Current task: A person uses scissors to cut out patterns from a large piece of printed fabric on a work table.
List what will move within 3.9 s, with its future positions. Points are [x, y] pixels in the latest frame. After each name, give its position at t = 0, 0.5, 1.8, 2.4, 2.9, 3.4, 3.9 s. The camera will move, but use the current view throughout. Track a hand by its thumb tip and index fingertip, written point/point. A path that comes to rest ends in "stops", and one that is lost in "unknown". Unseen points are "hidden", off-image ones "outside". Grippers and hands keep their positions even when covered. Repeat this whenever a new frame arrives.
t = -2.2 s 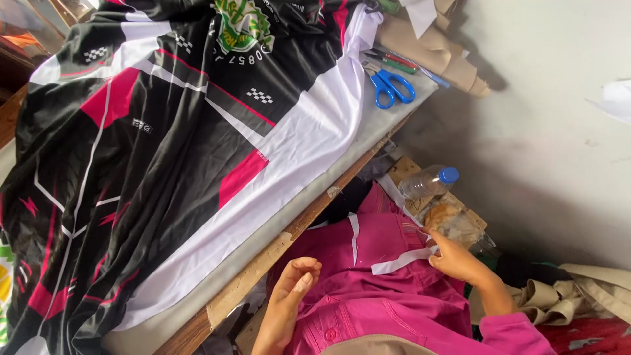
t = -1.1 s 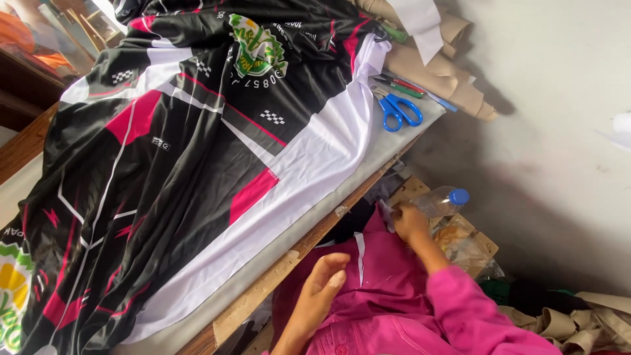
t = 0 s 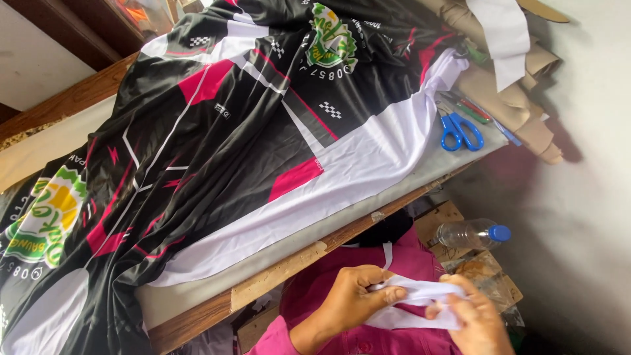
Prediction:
blue-handled scissors: [456, 128] [456, 128] [454, 124] [470, 208] [386, 139] [420, 143] [408, 134]
large black, pink and white printed fabric: [251, 148] [251, 148] [253, 145] [258, 148] [255, 161] [252, 149] [240, 147]
white fabric scraps: [416, 303] [429, 334] [484, 310] stops
left hand: [404, 294]/[401, 288] [410, 337]/[378, 331] [255, 250]/[251, 250] [265, 281]/[269, 281] [228, 132]/[204, 115] [250, 101]/[252, 96] [240, 115]/[235, 96]
right hand: [444, 300]/[440, 283] [467, 289]/[469, 323] [461, 133]/[471, 119] [480, 242]/[471, 233] [405, 160]/[411, 141] [437, 171]/[444, 154] [424, 162]/[431, 144]

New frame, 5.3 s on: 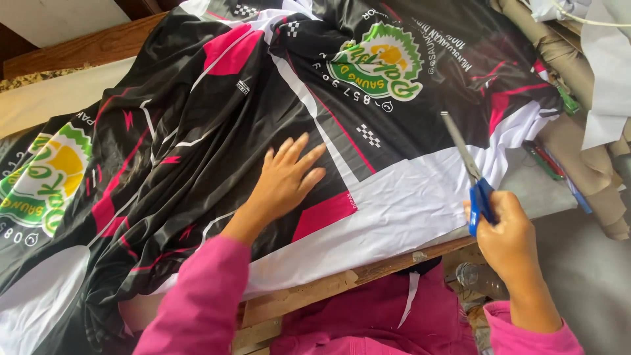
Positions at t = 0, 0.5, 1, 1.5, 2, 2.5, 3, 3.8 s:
blue-handled scissors: [476, 182] [416, 319] [421, 309] [394, 308] [392, 298] [386, 288] [388, 289] [381, 279]
left hand: [320, 174]/[323, 149] [372, 242]/[368, 204] [341, 224]/[339, 194] [337, 221]/[334, 192] [330, 175]/[323, 149] [321, 175]/[310, 149] stops
right hand: [473, 213]/[475, 203] outside [421, 344]/[410, 338] [399, 337]/[390, 340] [396, 325]/[389, 334] [385, 312]/[385, 327] [394, 315]/[380, 322] [379, 305]/[383, 321]

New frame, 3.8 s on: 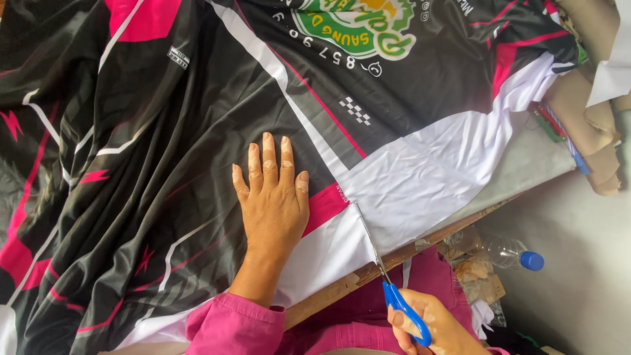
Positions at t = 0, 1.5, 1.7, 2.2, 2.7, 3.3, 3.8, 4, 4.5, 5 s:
blue-handled scissors: [385, 280] [386, 256] [386, 254] [385, 255] [379, 244] [370, 231] [365, 221] [364, 221] [356, 209] [350, 198]
right hand: [388, 312]/[393, 326] [400, 284]/[405, 292] [390, 282]/[402, 293] [392, 288]/[402, 296] [382, 276]/[398, 281] [374, 261]/[391, 271] [365, 247]/[381, 257] [364, 249]/[380, 261] [360, 233]/[370, 248] [354, 221]/[361, 238]

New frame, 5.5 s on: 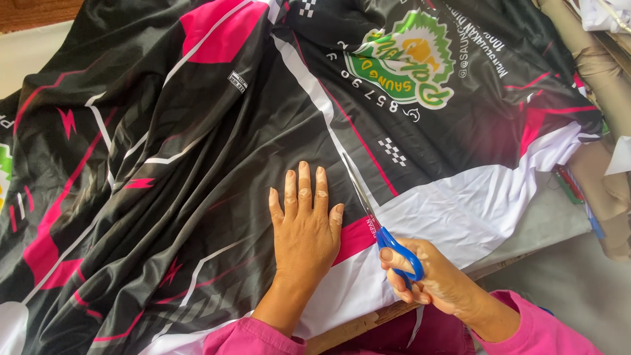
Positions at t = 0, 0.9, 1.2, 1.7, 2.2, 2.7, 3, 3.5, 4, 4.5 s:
blue-handled scissors: [380, 230] [374, 219] [372, 215] [424, 216] [503, 177] [514, 201] [582, 220] [542, 299] [487, 278] [509, 307]
large black, pink and white printed fabric: [262, 156] [262, 156] [262, 156] [262, 156] [262, 166] [260, 179] [279, 192] [283, 200] [285, 187] [285, 184]
left hand: [338, 204]/[321, 171] [340, 205]/[321, 170] [339, 205]/[320, 170] [341, 210]/[323, 176] [290, 314]/[278, 323] [301, 347]/[295, 351] outside [389, 331]/[393, 341] [334, 216]/[317, 179] [187, 235]/[158, 236]
right hand: [380, 251]/[387, 271] [370, 246]/[390, 258] [371, 237]/[381, 253] [419, 261]/[418, 246] [507, 213]/[522, 196] [530, 230]/[533, 209] [591, 255]/[598, 235] [513, 318]/[510, 316] [493, 291]/[501, 286] [512, 330]/[518, 316]

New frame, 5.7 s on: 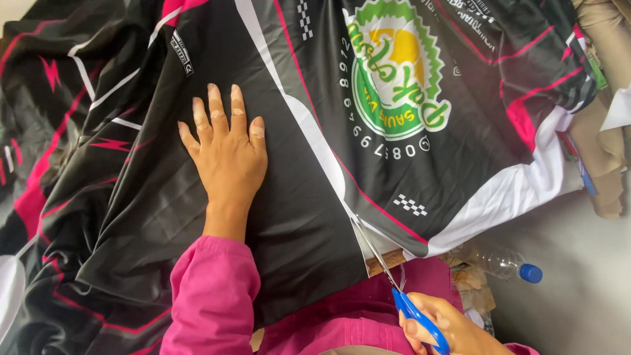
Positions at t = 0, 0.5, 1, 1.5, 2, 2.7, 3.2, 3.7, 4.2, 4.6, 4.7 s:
blue-handled scissors: [395, 289] [382, 274] [382, 274] [375, 263] [373, 258] [367, 248] [352, 225] [350, 218] [342, 204] [341, 201] [337, 194]
left hand: [257, 121]/[234, 89] [255, 113]/[232, 79] [254, 112]/[231, 79] [252, 113]/[230, 79] stops
right hand: [397, 324]/[409, 335] [382, 307]/[395, 316] [381, 306]/[390, 314] [376, 290]/[387, 303] [374, 288]/[384, 297] [366, 279]/[375, 286] [352, 249]/[368, 264] [350, 243]/[363, 256] [343, 230]/[359, 245] [342, 226]/[353, 240] [338, 216]/[346, 232]

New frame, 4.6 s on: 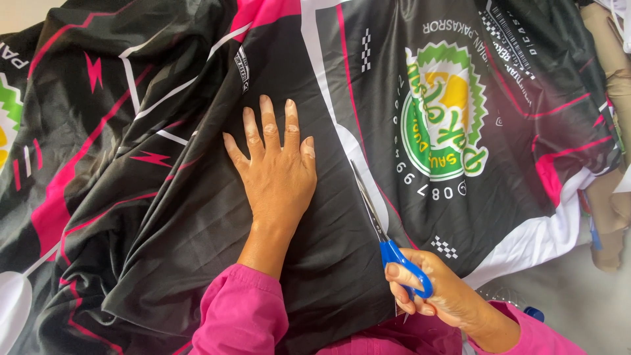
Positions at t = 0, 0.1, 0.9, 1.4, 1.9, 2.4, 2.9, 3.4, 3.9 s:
blue-handled scissors: [385, 241] [382, 233] [378, 222] [373, 208] [371, 201] [367, 195] [362, 183] [356, 170] [353, 166]
right hand: [386, 267]/[394, 282] [383, 257]/[387, 273] [376, 248]/[384, 260] [373, 232]/[378, 247] [371, 222]/[375, 238] [363, 219]/[375, 232] [359, 201]/[365, 217] [355, 187]/[359, 206] [347, 187]/[358, 202]

